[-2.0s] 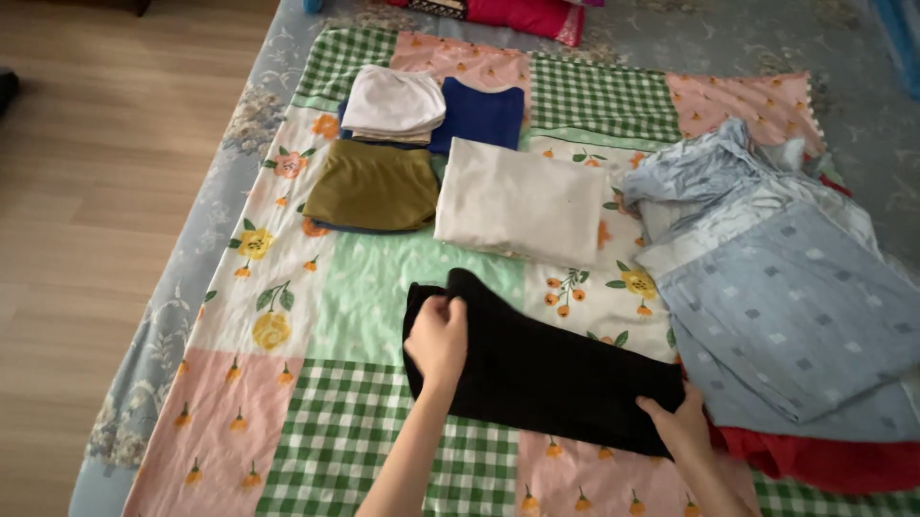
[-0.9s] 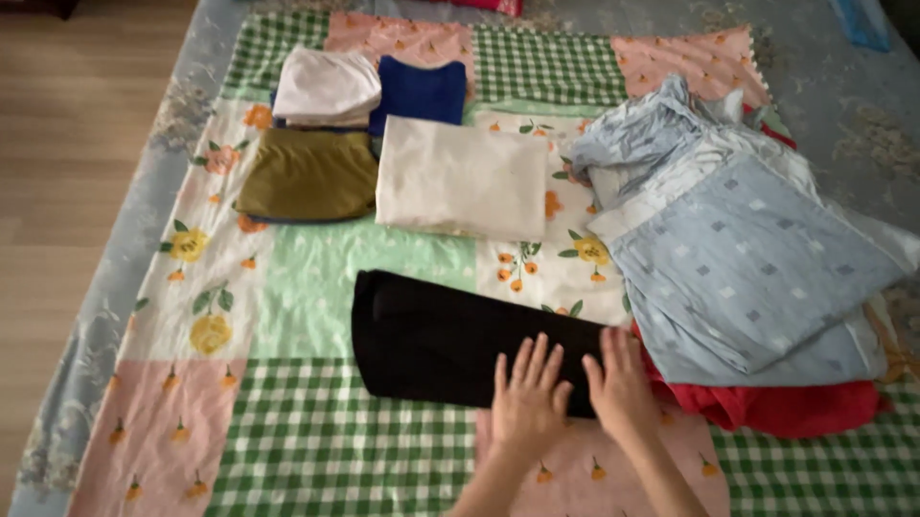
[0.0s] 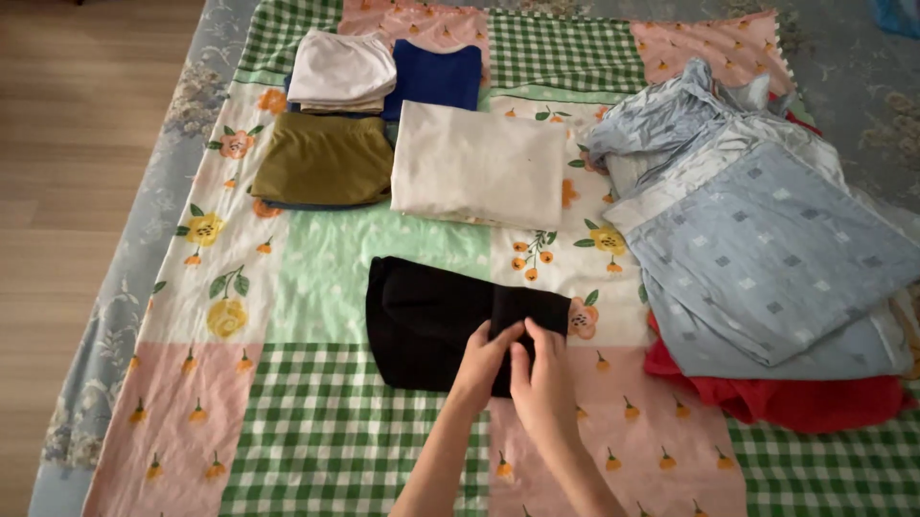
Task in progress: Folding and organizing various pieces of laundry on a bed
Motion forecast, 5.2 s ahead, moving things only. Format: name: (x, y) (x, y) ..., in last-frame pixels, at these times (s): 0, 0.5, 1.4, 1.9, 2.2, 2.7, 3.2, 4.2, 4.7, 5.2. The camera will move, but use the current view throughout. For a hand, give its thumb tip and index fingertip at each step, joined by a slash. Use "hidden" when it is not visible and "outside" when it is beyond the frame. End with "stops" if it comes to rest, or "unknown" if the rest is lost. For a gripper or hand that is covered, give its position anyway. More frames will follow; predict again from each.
black pants: (460, 323) (447, 319) (448, 316) (410, 306) (392, 322) (403, 320) (419, 333) (532, 69) (513, 76) (513, 76)
light blue patterned pajama pants: (755, 241) (755, 241) (755, 241) (755, 241) (755, 241) (755, 241) (755, 241) (755, 241) (755, 241) (720, 277)
left hand: (519, 317)/(524, 320) (529, 352)/(517, 312) (513, 341)/(500, 304) (388, 385)/(416, 367) (407, 365)/(429, 393) (401, 348)/(397, 364) (398, 333)/(402, 326) (503, 86)/(481, 60) (517, 96)/(511, 81) (622, 241)/(602, 223)
right hand: (513, 342)/(535, 314) (539, 332)/(548, 296) (519, 317)/(541, 313) (400, 331)/(392, 315) (414, 289)/(412, 256) (418, 306)/(449, 276) (449, 329)/(459, 311) (563, 94)/(565, 58) (564, 123)/(581, 114) (705, 175)/(677, 153)

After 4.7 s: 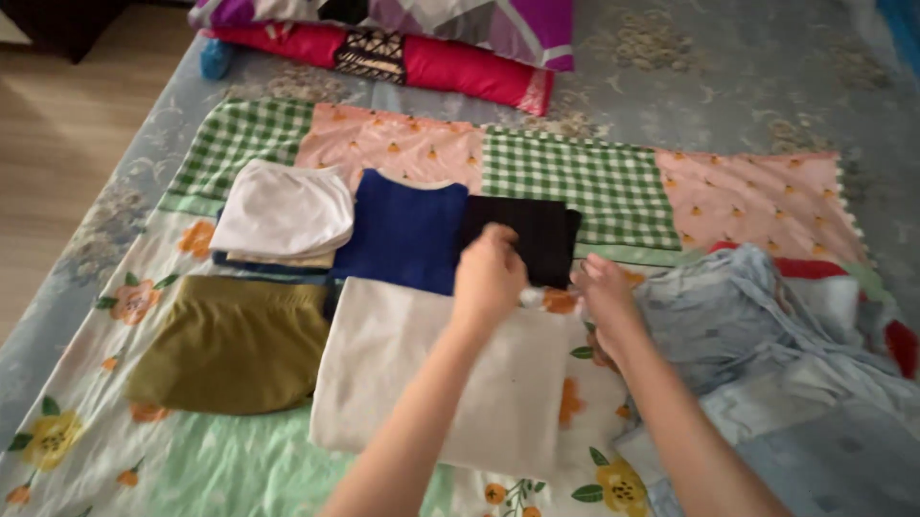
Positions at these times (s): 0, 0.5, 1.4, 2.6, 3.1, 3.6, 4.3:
light blue patterned pajama pants: (798, 424) (770, 468) (842, 409) (399, 424) outside outside outside
left hand: (514, 259)/(508, 235) (646, 465)/(619, 422) unknown
right hand: (574, 279)/(597, 262) (769, 404)/(728, 361) unknown

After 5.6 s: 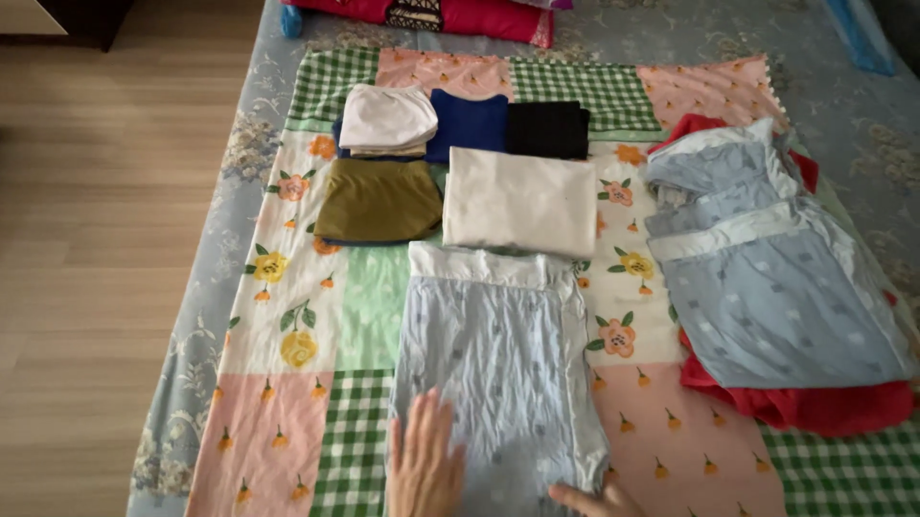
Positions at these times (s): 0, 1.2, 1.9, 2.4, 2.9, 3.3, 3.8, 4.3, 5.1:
left hand: (460, 439)/(438, 400) (445, 410)/(433, 369) (412, 480)/(394, 481) (416, 476)/(405, 507) (400, 512)/(399, 510) (462, 451)/(449, 403) (430, 372)/(404, 339) (439, 351)/(422, 313) (472, 310)/(468, 281)

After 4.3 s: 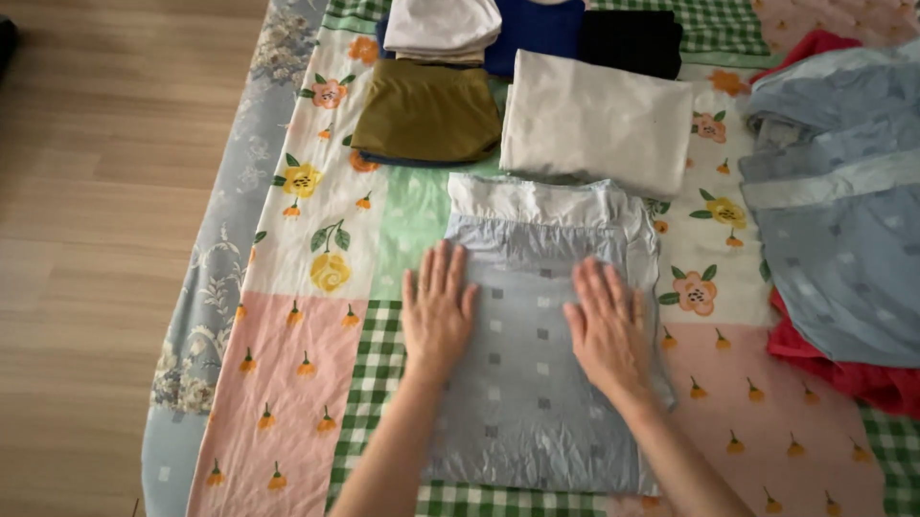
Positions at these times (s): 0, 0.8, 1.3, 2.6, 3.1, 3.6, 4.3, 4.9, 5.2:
light blue patterned pajama pants: (543, 333) (544, 329) (546, 332) (554, 294) (543, 305) (545, 316) (532, 318) stops
left hand: (483, 293)/(466, 250) (525, 250)/(523, 216) (532, 290)/(529, 249) (418, 272)/(446, 280) (417, 322)/(428, 316) (448, 315)/(440, 324) (588, 330)/(591, 286) (510, 293)/(507, 259) (472, 276)/(465, 246)
right hand: (559, 315)/(564, 274) (559, 238)/(565, 203) (563, 302)/(574, 262) (657, 295)/(658, 240) (622, 321)/(620, 302) (634, 318)/(656, 368) (617, 313)/(637, 337) (553, 293)/(553, 258) (563, 287)/(575, 250)

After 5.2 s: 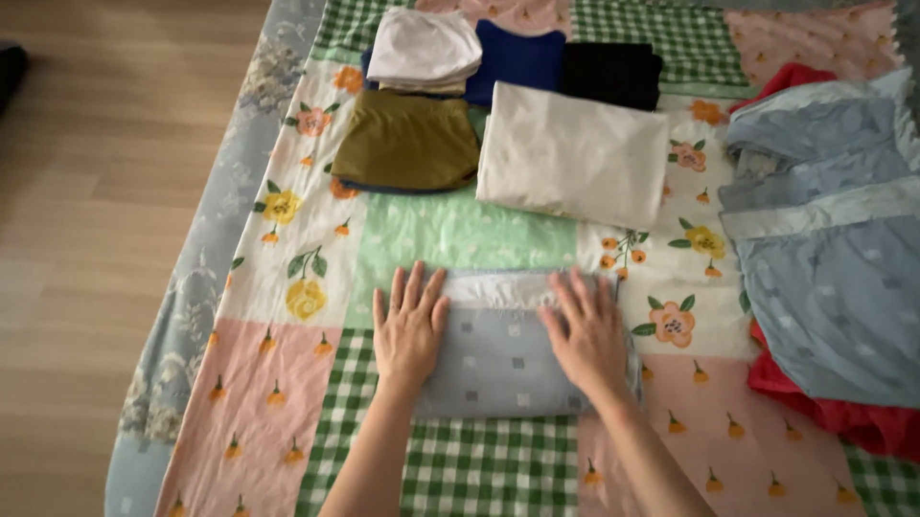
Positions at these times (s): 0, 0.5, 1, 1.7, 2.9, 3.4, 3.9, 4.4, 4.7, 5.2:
light blue patterned pajama pants: (510, 345) (527, 347) (516, 346) (518, 339) (522, 341) (516, 347) (545, 327) (608, 125) (599, 143) (579, 142)
left hand: (450, 302)/(445, 271) (509, 325)/(495, 281) (567, 357)/(562, 313) (428, 384)/(409, 371) (497, 326)/(487, 288) (450, 314)/(408, 279) (461, 321)/(451, 311) (520, 114)/(497, 97) (519, 143)/(492, 106) (583, 139)/(578, 104)
right hand: (543, 313)/(554, 277) (681, 414)/(687, 400) (636, 413)/(640, 423) (568, 355)/(571, 320) (546, 315)/(548, 281) (544, 327)/(571, 294) (634, 330)/(626, 333) (695, 167)/(687, 155) (668, 165)/(701, 151) (591, 145)/(598, 118)

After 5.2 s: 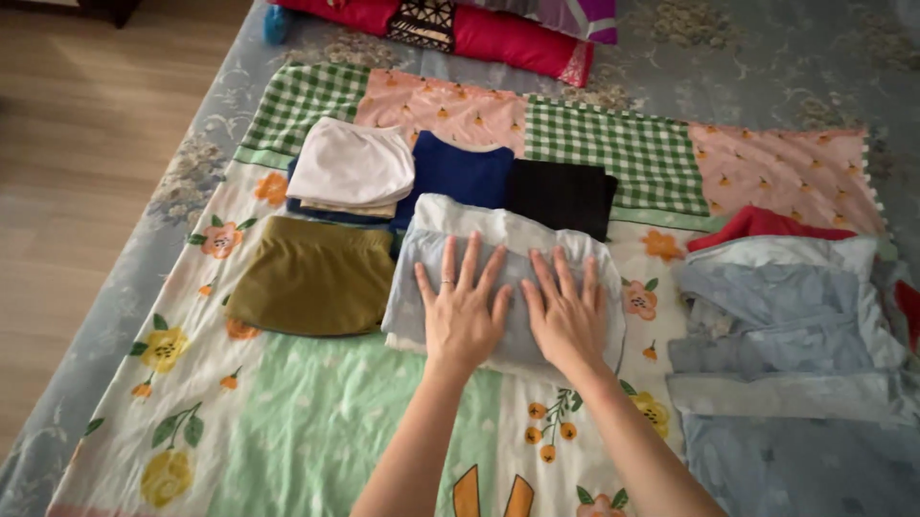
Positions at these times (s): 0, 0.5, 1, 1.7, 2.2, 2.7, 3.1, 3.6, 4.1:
light blue patterned pajama pants: (798, 402) (798, 402) (807, 479) (801, 477) outside hidden hidden hidden hidden
left hand: (511, 292)/(507, 251) (515, 302)/(510, 261) (678, 474)/(662, 450) (697, 445)/(686, 436) outside unknown
right hand: (526, 289)/(536, 256) (569, 302)/(575, 262) (827, 442)/(820, 392) (873, 442)/(873, 431) outside unknown

